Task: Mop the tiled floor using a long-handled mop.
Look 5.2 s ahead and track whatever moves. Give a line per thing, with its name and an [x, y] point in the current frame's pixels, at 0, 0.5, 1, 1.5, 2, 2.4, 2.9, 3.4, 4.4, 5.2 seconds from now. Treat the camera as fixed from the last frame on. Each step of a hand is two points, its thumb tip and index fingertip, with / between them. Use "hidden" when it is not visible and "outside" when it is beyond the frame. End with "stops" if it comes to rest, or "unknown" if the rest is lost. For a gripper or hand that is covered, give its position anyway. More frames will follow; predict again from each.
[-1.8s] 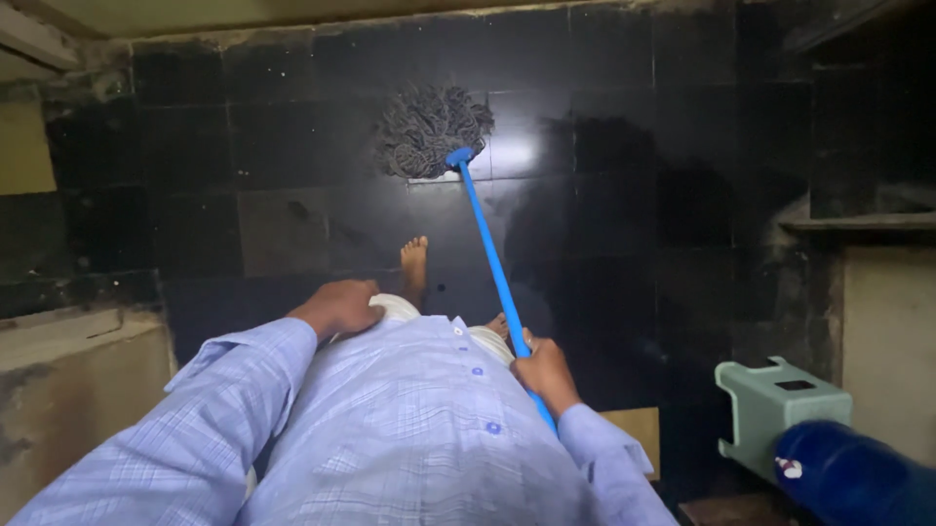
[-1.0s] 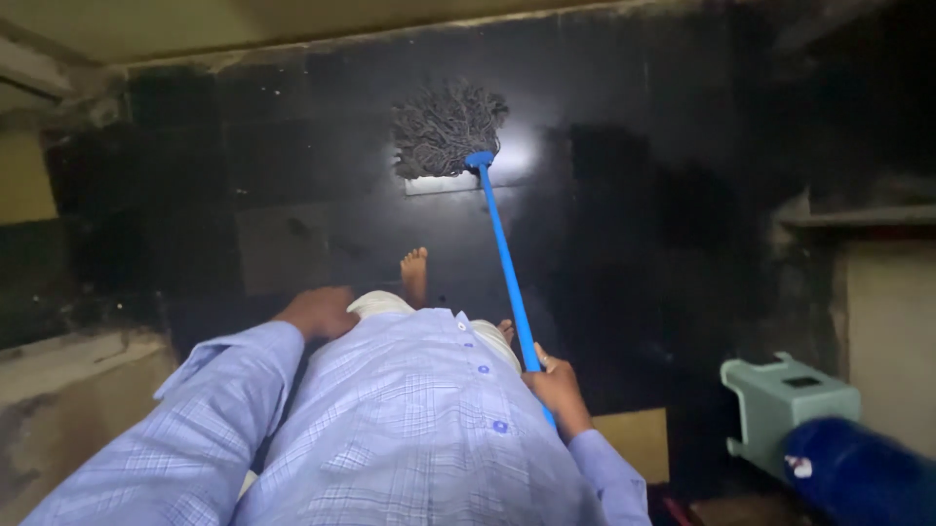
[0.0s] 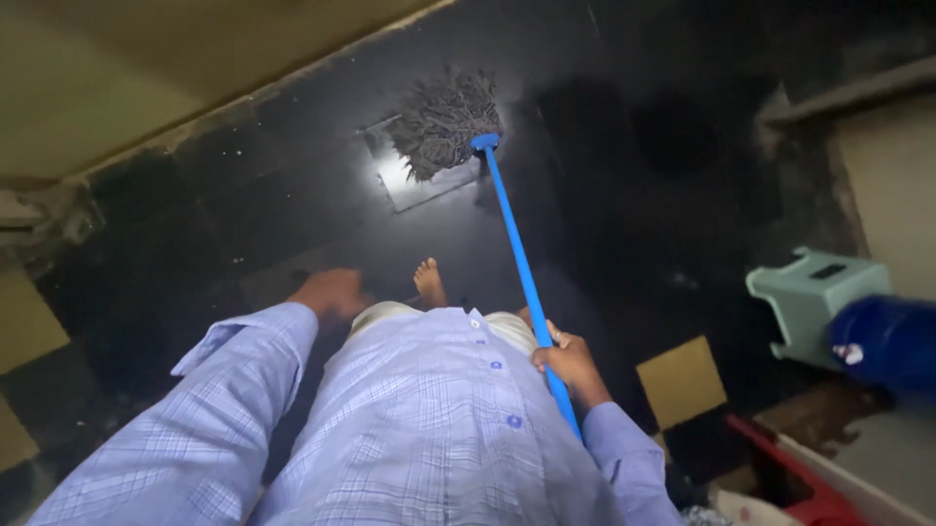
blue-handled string mop: [510, 224] [525, 206] [552, 237] [581, 262] [608, 223] [576, 240] [612, 277] [640, 276] [619, 198] [628, 130]
left hand: [371, 300]/[355, 292] [411, 286]/[399, 265] [395, 324]/[380, 314] [444, 315]/[430, 286] [385, 367]/[365, 359] [398, 337]/[382, 326] [422, 322]/[409, 293] [402, 310]/[392, 277] [412, 213]/[405, 199] [343, 274]/[337, 268]
right hand: [537, 356]/[541, 324] [532, 297]/[538, 277] [553, 338]/[563, 323] [576, 344]/[574, 338] [601, 279]/[604, 275] [575, 309]/[578, 302] [603, 375]/[603, 364] [621, 391]/[612, 397] [618, 348]/[615, 340] [618, 202]/[612, 210]

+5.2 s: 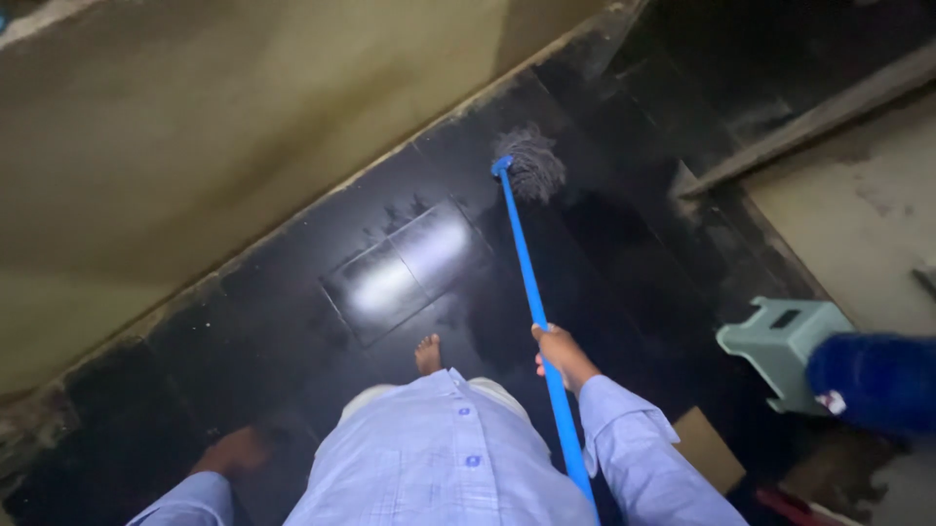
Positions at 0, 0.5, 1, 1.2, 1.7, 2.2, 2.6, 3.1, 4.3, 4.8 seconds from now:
blue-handled string mop: [526, 263] [484, 315] [487, 275] [486, 257] [484, 306] [459, 270] [450, 303] [441, 223] [439, 245] [409, 231]
left hand: [283, 441]/[279, 435] [400, 351]/[394, 340] [344, 398]/[338, 390] [272, 426]/[267, 424] [370, 368]/[360, 352] [293, 410]/[288, 407] [306, 409]/[294, 410] [296, 424]/[287, 421] [321, 430]/[314, 423] [313, 409]/[300, 401]
right hand: [533, 326]/[533, 332] [534, 486]/[526, 474] [515, 375]/[515, 385] [509, 334]/[511, 346] [550, 462]/[554, 457] [492, 370]/[502, 375] [525, 463]/[536, 451] [526, 310]/[541, 309] [549, 343]/[561, 340] [495, 331]/[509, 336]

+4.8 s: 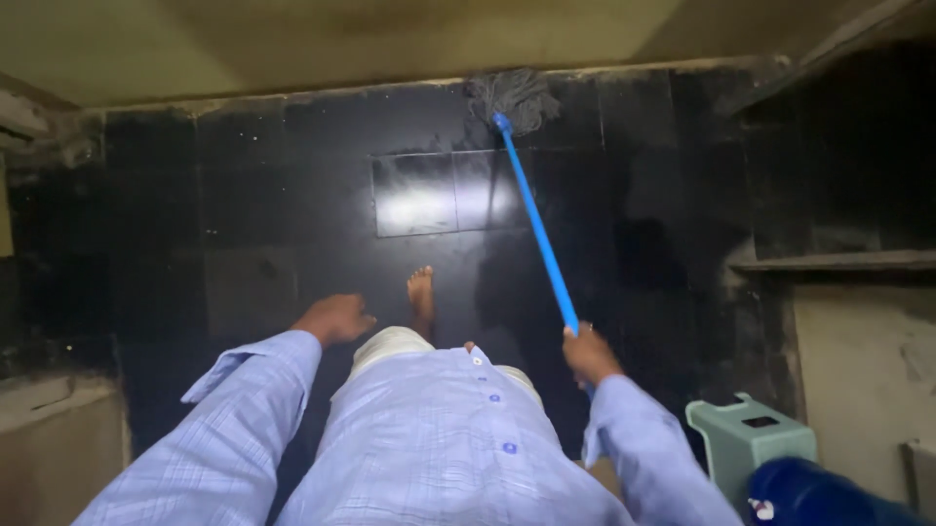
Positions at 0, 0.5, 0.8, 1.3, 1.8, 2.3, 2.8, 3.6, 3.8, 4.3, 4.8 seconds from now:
blue-handled string mop: [526, 196] [516, 260] [514, 170] [507, 193] [508, 247] [479, 277] [474, 256] [451, 194] [443, 212] [429, 234] [420, 239]
left hand: [373, 322]/[358, 307] [391, 326]/[385, 320] [353, 343]/[340, 328] [356, 369]/[348, 362] [368, 318]/[356, 310] [327, 389]/[319, 385] [349, 347]/[338, 342] [341, 346]/[330, 341] [331, 368]/[321, 366] [354, 373]/[346, 366] [331, 391]/[323, 386]
right hand: [567, 328]/[573, 337] [576, 419]/[584, 421] [568, 272]/[578, 277] [538, 286]/[546, 296] [564, 394]/[560, 407] [558, 426]/[556, 425] [527, 356]/[535, 352] [486, 287]/[489, 290] [487, 330]/[493, 330] [468, 352]/[490, 336] [456, 346]/[478, 332]

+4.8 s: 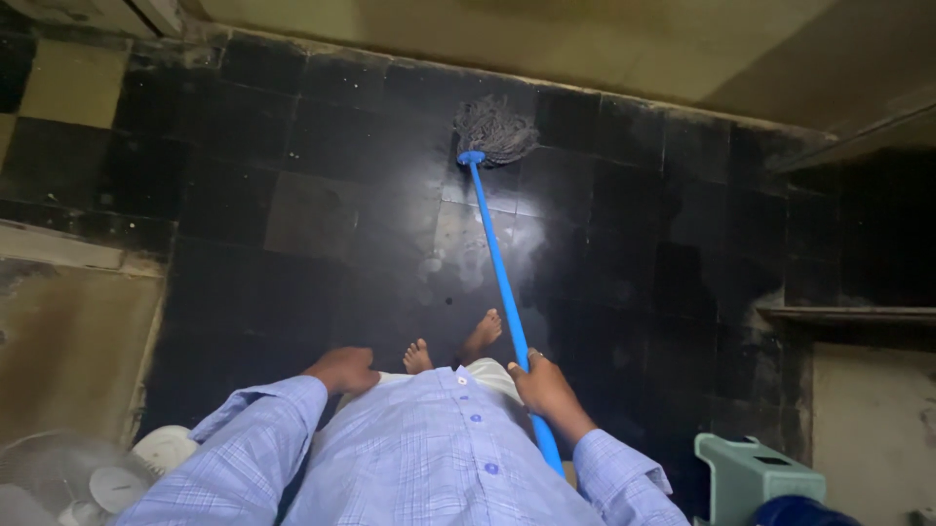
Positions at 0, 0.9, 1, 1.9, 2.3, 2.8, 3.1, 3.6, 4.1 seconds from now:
blue-handled string mop: [494, 245] [605, 257] [599, 276] [529, 268] [523, 247] [529, 248] [527, 239] stops
left hand: [374, 376]/[365, 368] [646, 365]/[618, 381] [648, 384]/[619, 401] [563, 342]/[560, 345] [565, 329]/[559, 333] [569, 324]/[564, 330] [565, 318]/[560, 325] [560, 311]/[558, 316] [561, 310]/[558, 317]
right hand: [512, 363]/[533, 352] [632, 432]/[639, 407] [618, 432]/[623, 406] [555, 382]/[564, 350] [556, 369]/[561, 340] [563, 366]/[565, 341] [558, 362]/[562, 336] [553, 355]/[560, 328] [554, 352]/[563, 329]

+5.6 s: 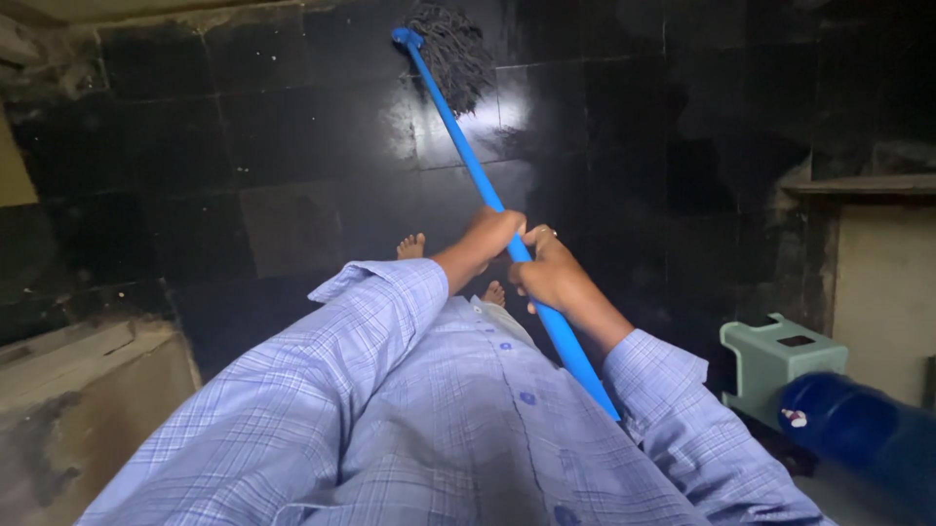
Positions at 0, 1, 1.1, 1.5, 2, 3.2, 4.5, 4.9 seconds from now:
blue-handled string mop: [461, 143] [455, 109] [457, 102] [452, 92] [455, 100] [473, 91] [551, 141] [595, 135]
left hand: [519, 225]/[516, 235] [517, 185]/[516, 199] [509, 173]/[499, 180] [516, 176]/[501, 151] [529, 204]/[531, 200] [549, 181]/[529, 153] [603, 271]/[576, 266] [617, 232]/[606, 228]
right hand: [512, 274]/[521, 245] [511, 232]/[520, 210] [509, 224]/[517, 202] [520, 236]/[528, 204] [532, 251]/[538, 219] [547, 225]/[554, 199] [578, 289]/[589, 289] [606, 247]/[608, 249]

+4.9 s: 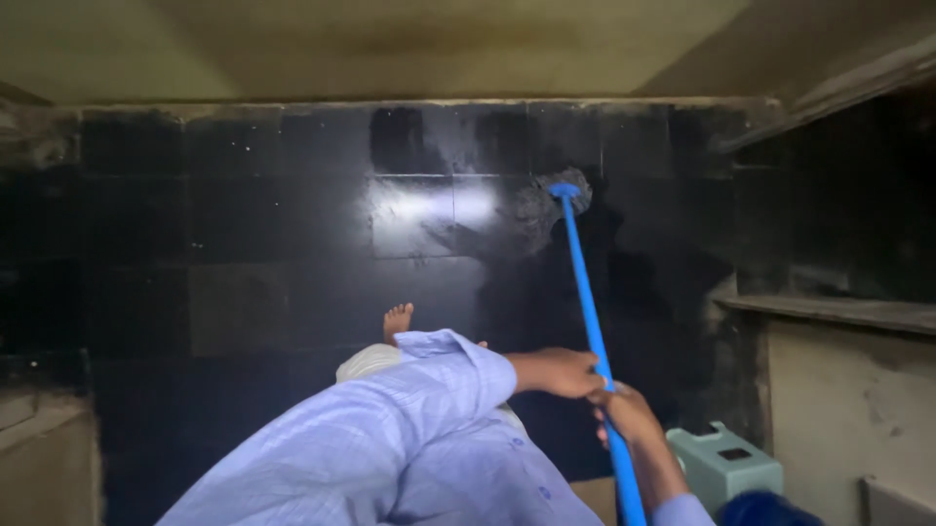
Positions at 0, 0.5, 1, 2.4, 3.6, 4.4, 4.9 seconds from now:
blue-handled string mop: [585, 294] [482, 229] [464, 220] [435, 260] [479, 238] [564, 204] [542, 199]
left hand: [603, 385]/[592, 376] [514, 281]/[515, 291] [507, 299]/[492, 301] [476, 368]/[475, 369] [493, 328]/[471, 316] [557, 264]/[540, 256] [526, 279]/[522, 277]
right hand: [592, 395]/[593, 396] [502, 303]/[498, 303] [496, 322]/[489, 321] [471, 367]/[465, 381] [489, 344]/[482, 357] [566, 267]/[556, 273] [562, 258]/[556, 267]

